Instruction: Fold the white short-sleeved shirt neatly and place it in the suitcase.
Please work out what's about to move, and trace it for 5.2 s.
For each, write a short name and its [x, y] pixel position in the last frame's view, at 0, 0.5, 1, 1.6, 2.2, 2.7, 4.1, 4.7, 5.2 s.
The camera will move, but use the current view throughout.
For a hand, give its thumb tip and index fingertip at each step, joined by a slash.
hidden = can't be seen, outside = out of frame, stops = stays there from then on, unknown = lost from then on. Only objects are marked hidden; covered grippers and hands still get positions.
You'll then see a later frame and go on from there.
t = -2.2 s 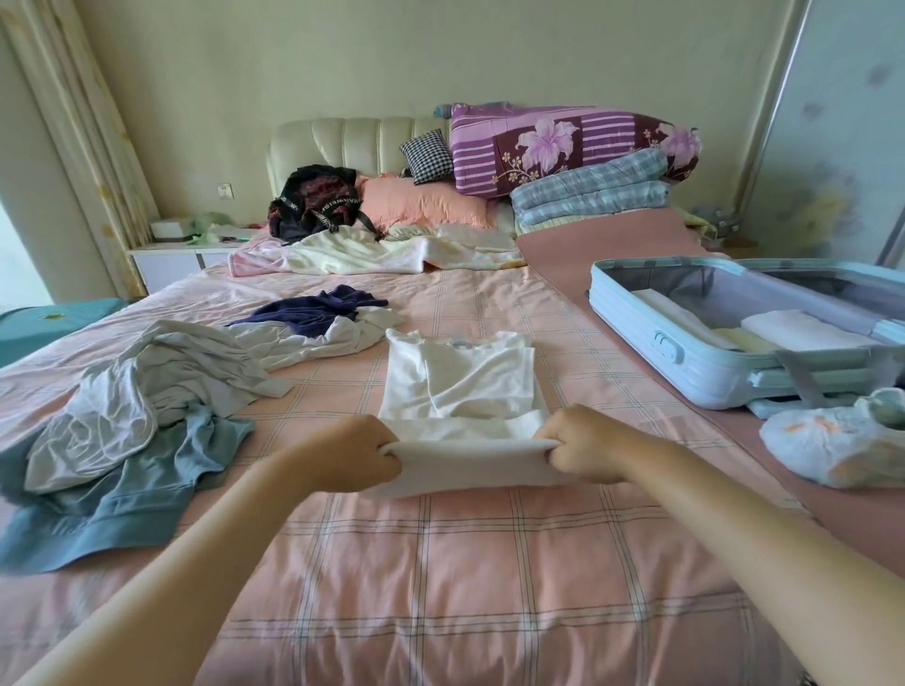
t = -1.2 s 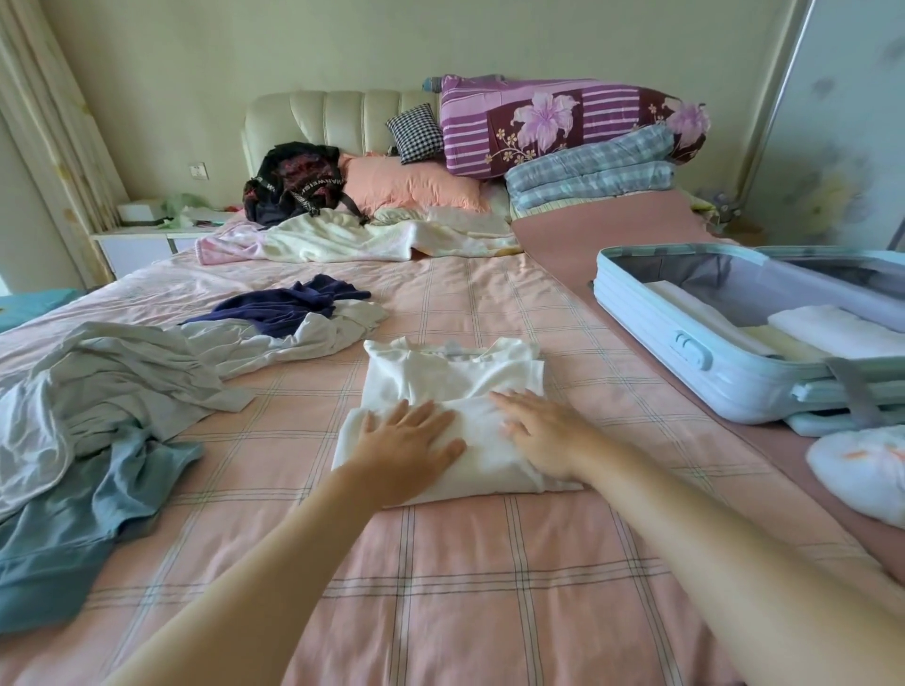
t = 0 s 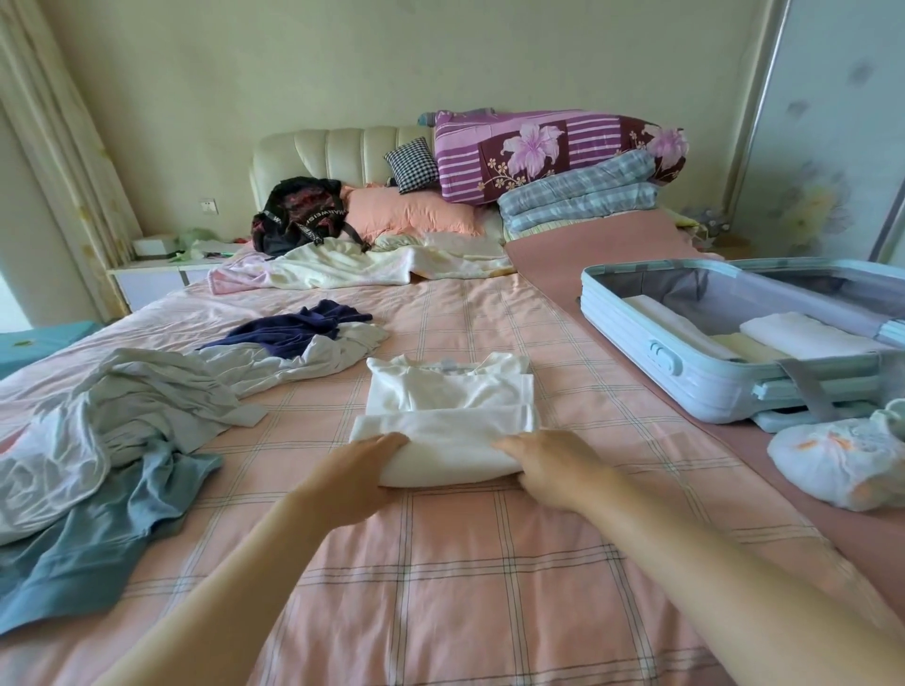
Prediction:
cream-white short-sleeved shirt: [447, 424] [471, 414] [486, 427] [459, 429] [482, 412] [477, 419] [463, 410] [478, 411] [467, 458]
left hand: [391, 489]/[409, 444] [382, 380]/[386, 352] [472, 408]/[474, 390] [419, 396]/[416, 389] [458, 410]/[457, 382] [483, 455]/[464, 399] [507, 463]/[492, 406] [425, 376]/[426, 334] [514, 459]/[509, 421]
right hand: [530, 465]/[502, 450] [541, 374]/[541, 364] [539, 375]/[528, 355] [497, 411]/[511, 390] [554, 393]/[541, 380] [498, 415]/[498, 392] [528, 454]/[510, 397] [555, 357]/[553, 359] [530, 435]/[523, 413]

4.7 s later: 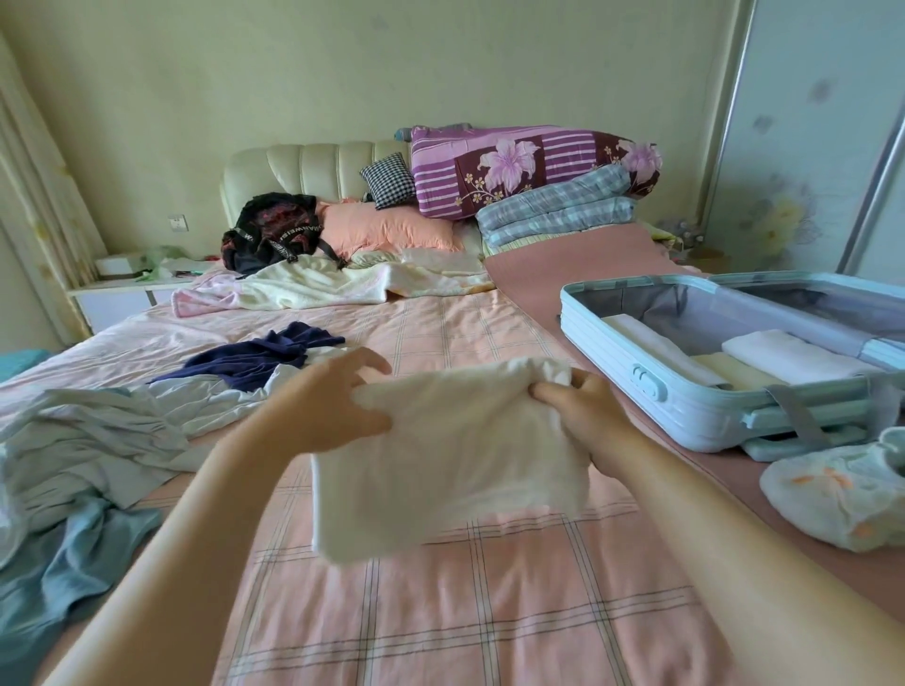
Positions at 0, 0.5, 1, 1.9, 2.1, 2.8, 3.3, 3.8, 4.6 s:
cream-white short-sleeved shirt: [450, 455] [441, 505] [437, 502] [409, 517] [408, 516] [414, 536] [410, 536] [375, 518] [370, 540]
left hand: [390, 419]/[390, 372] [492, 506]/[486, 461] [494, 501]/[494, 467] [422, 437]/[419, 422] [426, 435]/[411, 417] [432, 466]/[438, 433] [420, 490]/[411, 466] [362, 442]/[339, 424] [358, 495]/[356, 461]
right hand: [532, 392]/[531, 394] [509, 476]/[501, 450] [535, 473]/[525, 428] [417, 490]/[474, 392] [437, 502]/[443, 476] [438, 498]/[443, 475] [425, 496]/[464, 486] [401, 468]/[393, 440] [378, 515]/[372, 468]

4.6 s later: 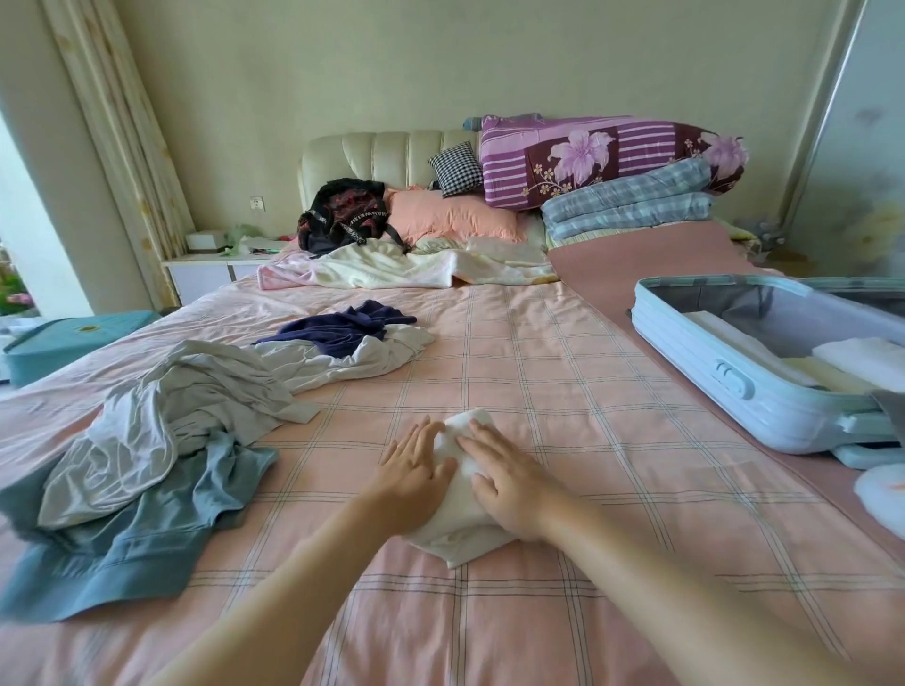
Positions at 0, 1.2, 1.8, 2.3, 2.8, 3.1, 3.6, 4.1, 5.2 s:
cream-white short-sleeved shirt: [458, 495] [534, 471] [548, 494] [590, 443] [619, 395] [768, 281] [773, 281] [762, 328] [763, 340]
left hand: [448, 454]/[443, 425] [503, 476]/[514, 442] [532, 512]/[551, 457] [556, 460]/[573, 427] [607, 405]/[616, 376] [760, 261]/[754, 207] [746, 302]/[733, 296] [730, 318]/[727, 306] [775, 349]/[740, 324]
right hand: [469, 472]/[461, 432] [583, 482]/[550, 430] [545, 537]/[549, 444] [633, 450]/[619, 378] [638, 435]/[628, 385] [795, 295]/[789, 267] [794, 270]/[808, 275] [759, 329]/[773, 335] [767, 328]/[758, 316]

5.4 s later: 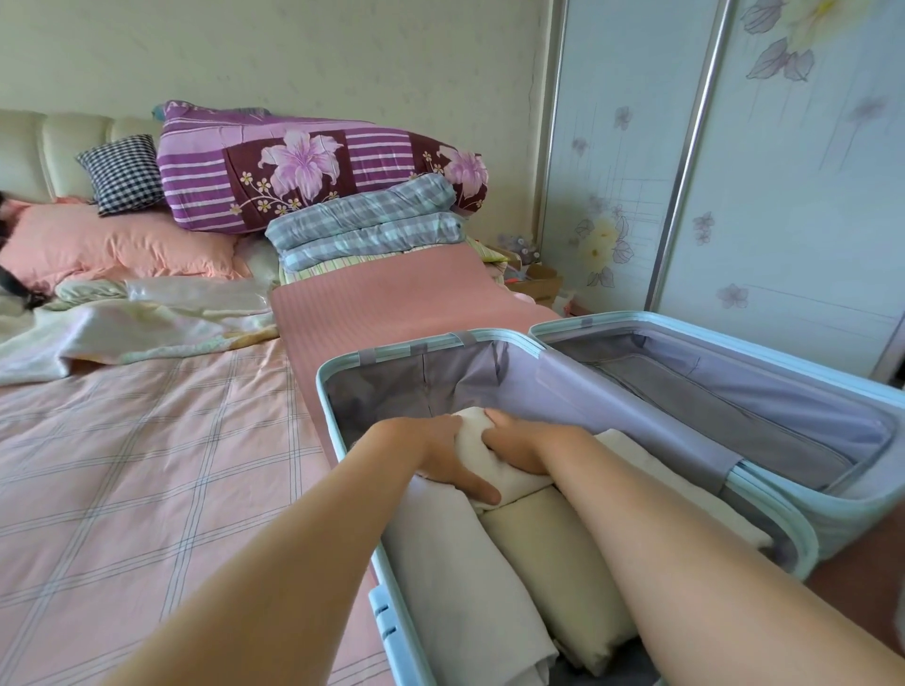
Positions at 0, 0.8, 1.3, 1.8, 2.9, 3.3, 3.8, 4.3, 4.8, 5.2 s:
cream-white short-sleeved shirt: [488, 460] [459, 436] [487, 443] stops
left hand: [495, 496]/[467, 424] [455, 456]/[425, 441] [200, 465]/[204, 454] unknown
right hand: [488, 431]/[486, 406] [451, 453]/[462, 416] [210, 467]/[234, 496] unknown

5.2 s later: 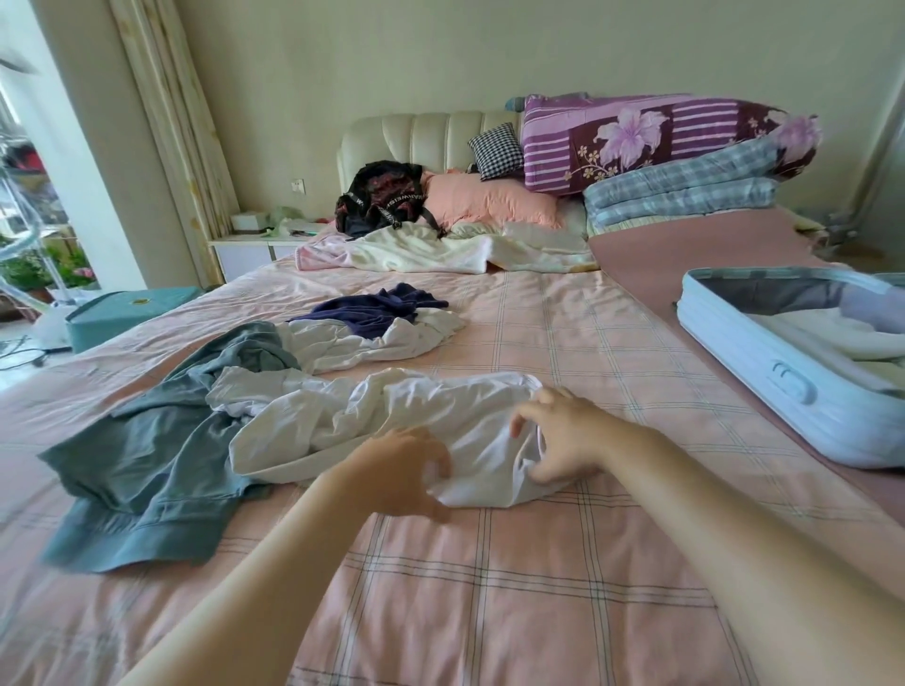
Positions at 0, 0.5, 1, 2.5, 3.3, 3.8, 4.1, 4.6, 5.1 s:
grayish-white short-sleeved shirt: [403, 429] [453, 412] [387, 419] [451, 437] [544, 458] [454, 384] [443, 398] [474, 383] [448, 369]
left hand: [449, 509]/[448, 474] [405, 356]/[413, 360] [442, 424]/[443, 404] [512, 447]/[514, 440] [478, 352]/[482, 363] [366, 320]/[353, 301] [438, 354]/[443, 334] [458, 389]/[456, 384] [544, 375]/[550, 380]
right hand: [532, 466]/[514, 438] [598, 367]/[599, 389] [519, 405]/[509, 405] [588, 391]/[566, 397] [617, 363]/[624, 378] [494, 323]/[486, 275] [502, 367]/[505, 351] [599, 329]/[598, 340] [612, 365]/[616, 376]

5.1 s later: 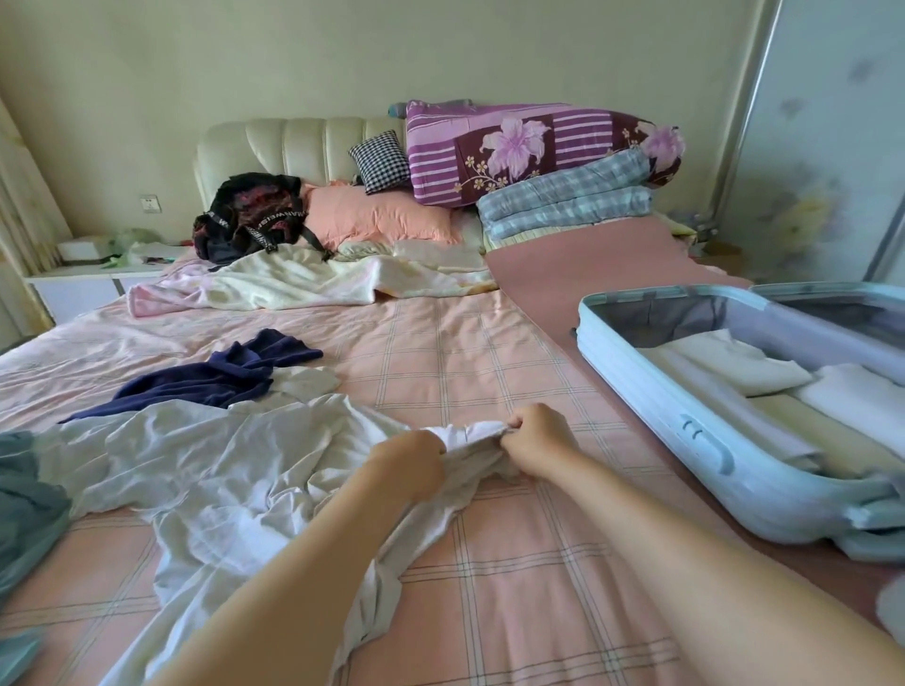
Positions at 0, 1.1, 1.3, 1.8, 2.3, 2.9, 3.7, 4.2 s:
grayish-white short-sleeved shirt: [283, 495] [270, 513] [230, 554] [222, 547] [230, 517] [238, 594] [262, 617] [277, 654]
left hand: [428, 466]/[438, 467] [246, 558]/[273, 535] [54, 585]/[89, 526] [148, 670]/[165, 635] [170, 620]/[160, 545] outside outside outside
right hand: [511, 436]/[516, 450] [347, 620]/[340, 544] [314, 599]/[322, 543] [337, 540]/[322, 544] [276, 596]/[262, 522] [428, 603]/[410, 624] [463, 609]/[489, 594] [393, 671]/outside

